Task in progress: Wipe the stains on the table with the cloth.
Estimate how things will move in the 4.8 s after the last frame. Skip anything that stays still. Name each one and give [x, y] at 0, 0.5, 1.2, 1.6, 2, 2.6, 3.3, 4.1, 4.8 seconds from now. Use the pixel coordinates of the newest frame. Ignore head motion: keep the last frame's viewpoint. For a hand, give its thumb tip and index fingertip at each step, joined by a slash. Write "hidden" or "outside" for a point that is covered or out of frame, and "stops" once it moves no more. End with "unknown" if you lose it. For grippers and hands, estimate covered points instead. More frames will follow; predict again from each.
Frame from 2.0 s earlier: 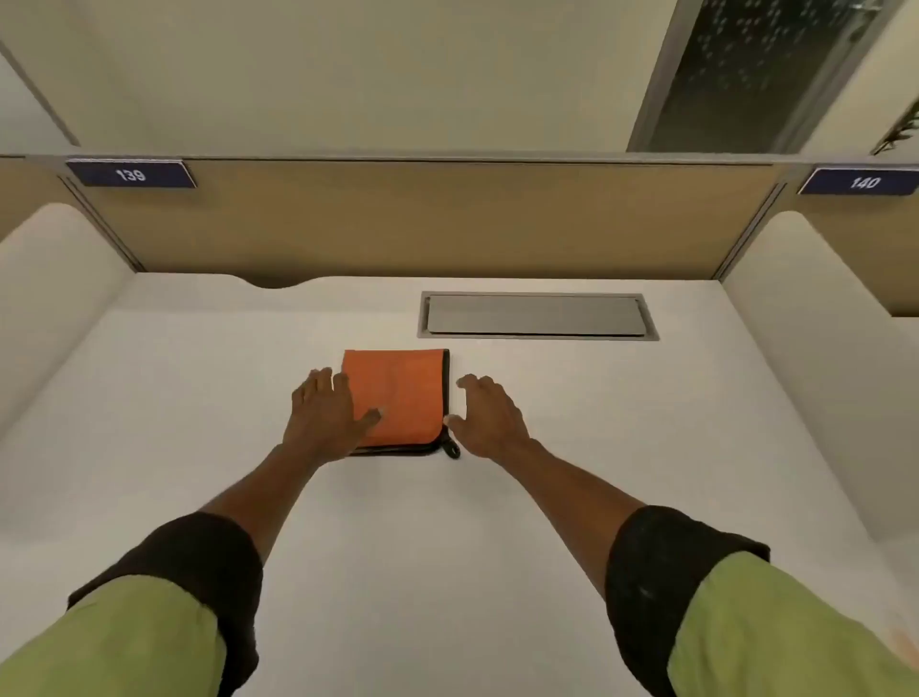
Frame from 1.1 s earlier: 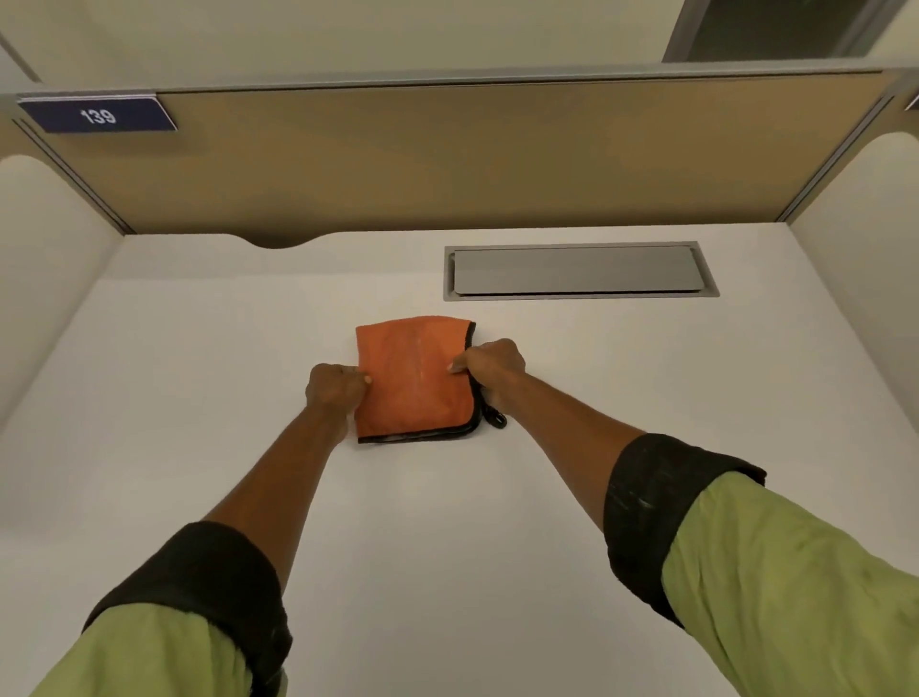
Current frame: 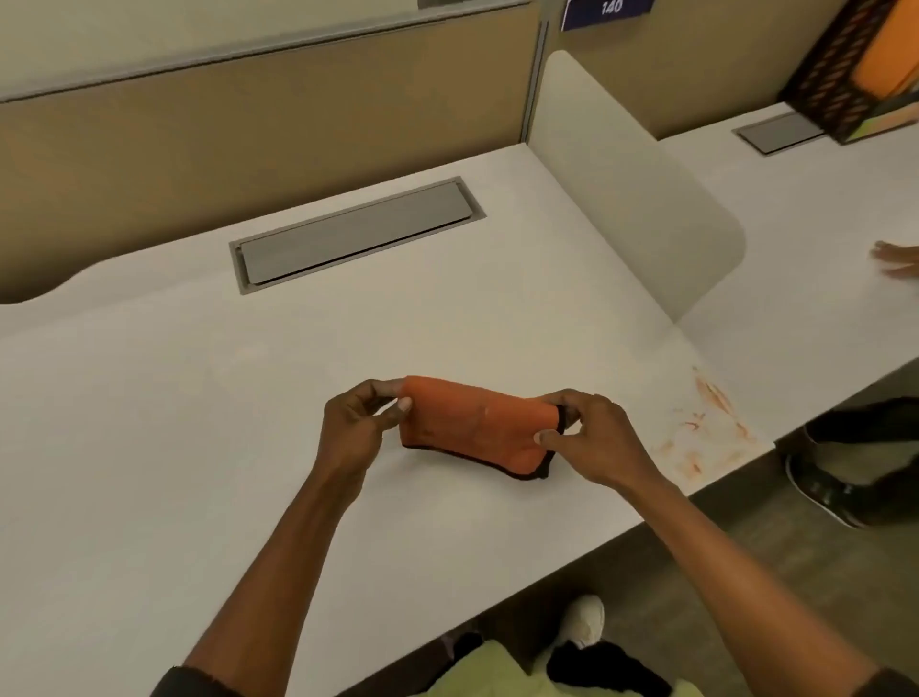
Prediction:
orange cloth with black trim: [478, 425] [576, 468] [587, 460] [605, 451] [629, 438] [639, 450] [594, 446] [665, 424] [660, 384]
left hand: [408, 408]/[409, 400] [529, 399]/[528, 404] [514, 413]/[490, 384] [510, 436]/[491, 397] stops
right hand: [538, 440]/[536, 409] [624, 507]/[639, 463] [583, 490]/[585, 434] [574, 464]/[577, 412] [602, 439]/[610, 386] [615, 465]/[614, 407] [582, 451]/[571, 397] [633, 418]/[665, 374] [649, 389]/[662, 338]

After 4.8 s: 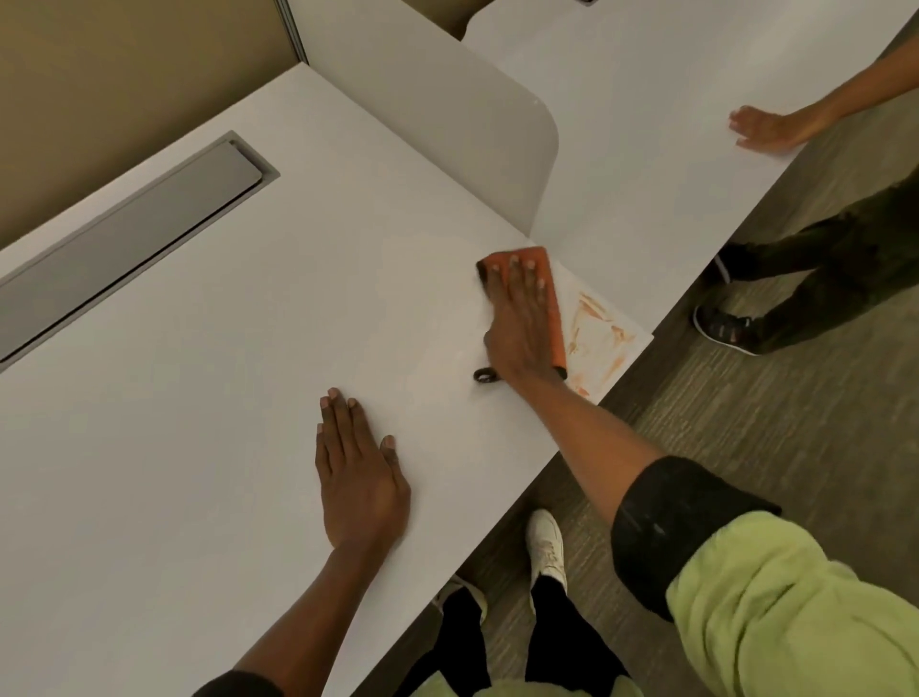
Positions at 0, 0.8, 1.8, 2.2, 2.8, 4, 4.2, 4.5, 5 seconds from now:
orange cloth with black trim: [524, 313] [536, 344] [538, 399] [533, 390] [568, 415] [568, 322] [492, 353] [568, 357] [608, 365]
left hand: [379, 440]/[342, 403] [423, 434]/[394, 392] stops
right hand: [515, 322]/[510, 262] [503, 339]/[532, 296] [527, 419]/[514, 352] [517, 411]/[507, 347] [575, 442]/[538, 378] [544, 334]/[535, 277] [485, 370]/[451, 321] [563, 382]/[531, 326] [599, 381]/[580, 327]

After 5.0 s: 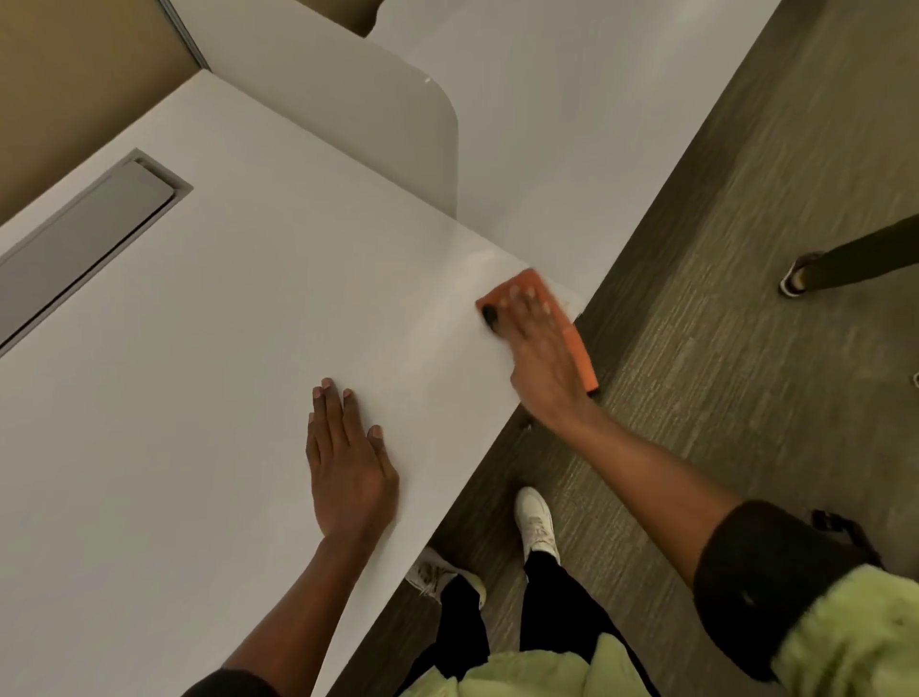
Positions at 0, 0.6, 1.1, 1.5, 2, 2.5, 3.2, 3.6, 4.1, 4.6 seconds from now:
orange cloth with black trim: [541, 333] [574, 304] [564, 304] [547, 339] [469, 331] [492, 299] [512, 418] [538, 375] [566, 344] [586, 322]
left hand: [370, 428]/[340, 392] [418, 416]/[378, 387] [420, 416]/[380, 386] [419, 417]/[380, 388] [421, 415]/[380, 385] [420, 414]/[382, 387] [418, 417]/[382, 386] [416, 417]/[382, 387] [439, 388]/[396, 373] [460, 378]/[417, 368]
right hand: [535, 350]/[510, 300] [549, 313]/[554, 259] [548, 324]/[537, 269] [551, 360]/[512, 316] [466, 356]/[423, 322] [485, 320]/[449, 274] [501, 456]/[510, 404] [522, 414]/[557, 364] [546, 385]/[583, 333] [567, 360]/[597, 312]

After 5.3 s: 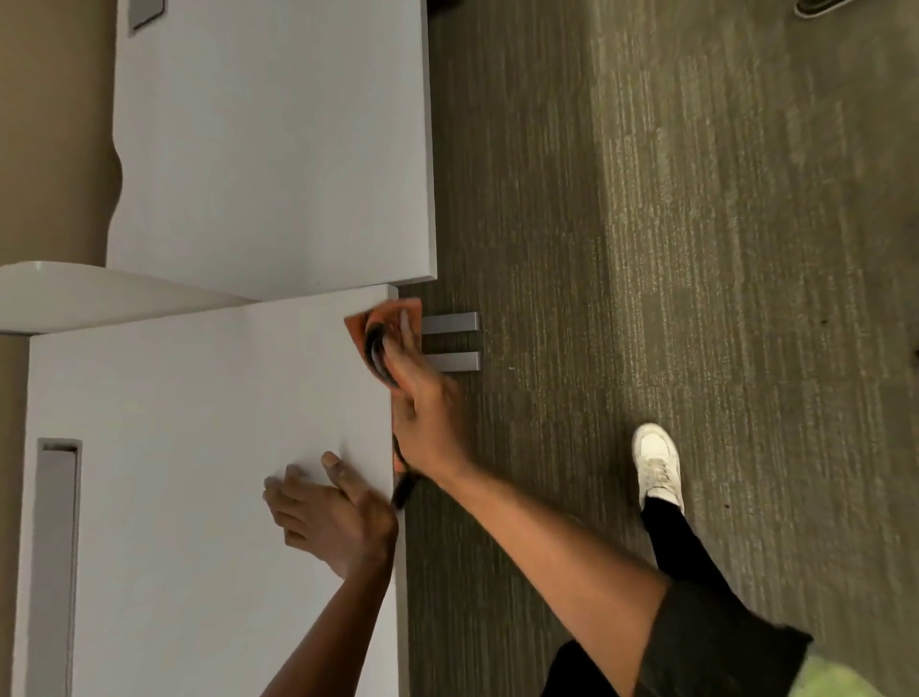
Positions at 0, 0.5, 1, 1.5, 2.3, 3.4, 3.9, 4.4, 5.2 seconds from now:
orange cloth with black trim: [389, 346] [392, 319] [396, 380] [414, 435] [470, 281] [368, 282] [365, 191] [342, 278] [336, 281]
left hand: [329, 460]/[297, 472] [329, 463]/[297, 472] [328, 464]/[294, 472] [328, 462]/[293, 470] [348, 355]/[310, 377] [325, 339]/[312, 359] [325, 335]/[311, 355] [323, 335]/[312, 357] [330, 339]/[314, 359]
right hand: [404, 399]/[388, 333] [410, 352]/[389, 298] [414, 403]/[394, 345] [428, 450]/[410, 396] [485, 279]/[434, 238] [368, 268]/[317, 271] [356, 188]/[316, 169] [380, 276]/[319, 267] [366, 276]/[308, 269]

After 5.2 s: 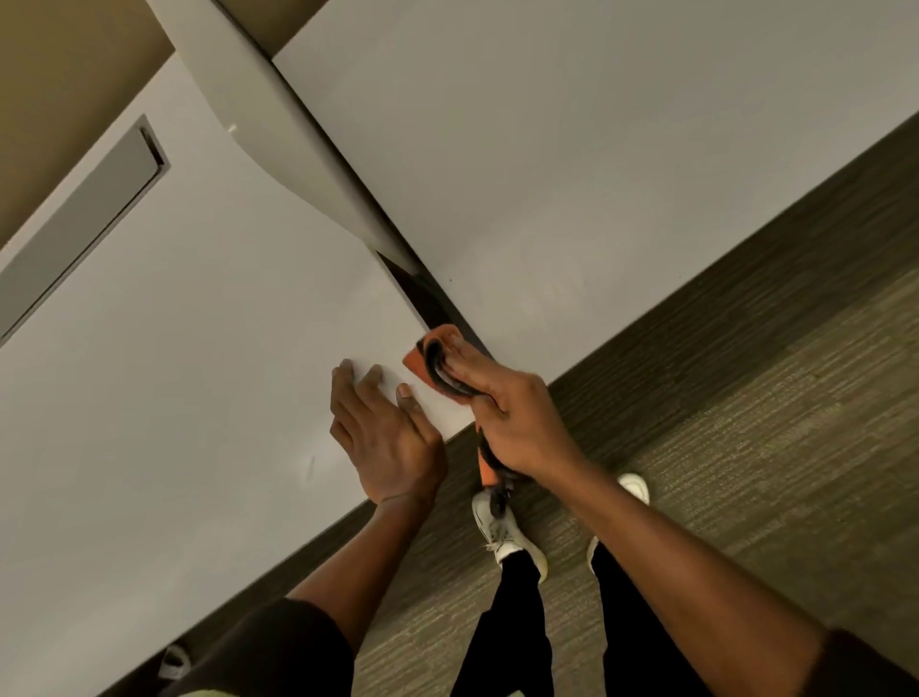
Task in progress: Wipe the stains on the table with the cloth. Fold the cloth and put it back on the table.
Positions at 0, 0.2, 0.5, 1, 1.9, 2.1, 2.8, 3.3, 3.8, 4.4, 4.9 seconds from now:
orange cloth with black trim: [451, 377] [399, 304] [444, 370] [391, 302] [337, 475] [290, 531] [283, 561] [140, 661] [11, 679] outside outside
left hand: [401, 388]/[377, 375] [401, 388]/[376, 375] [400, 388]/[376, 376] [397, 391]/[374, 375] [247, 572]/[206, 539] [252, 578]/[208, 541] [208, 596]/[196, 569] [98, 652]/[147, 639] outside/[9, 636] outside outside
right hand: [475, 397]/[443, 341] [427, 314]/[393, 283] [472, 403]/[439, 343] [419, 328]/[376, 290] [337, 503]/[281, 458] [294, 562]/[236, 530] [302, 585]/[235, 556] [188, 676]/[97, 649] outside/[27, 624] outside outside

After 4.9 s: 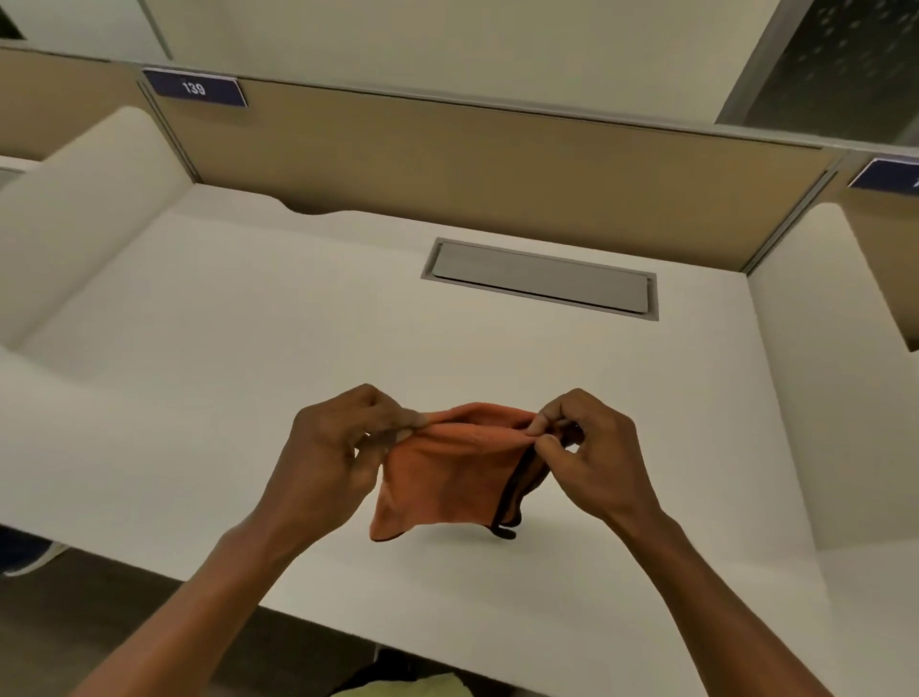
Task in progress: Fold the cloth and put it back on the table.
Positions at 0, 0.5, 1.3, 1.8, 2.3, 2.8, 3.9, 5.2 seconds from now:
orange cloth with black trim: [457, 469] [403, 426] [417, 437] [402, 428] [373, 367] [342, 336] [357, 200] [367, 309]
left hand: [392, 427]/[423, 418] [352, 402]/[367, 392] [368, 443]/[363, 417] [370, 400]/[338, 379] [329, 342]/[317, 320] [303, 320]/[270, 300] [305, 195]/[291, 183] [340, 341]/[360, 277]
right hand: [545, 439]/[537, 436] [482, 402]/[471, 398] [488, 434]/[496, 417] [474, 411]/[493, 401] [429, 371]/[448, 357] [409, 335]/[421, 323] [419, 205]/[416, 196] [377, 342]/[402, 293]

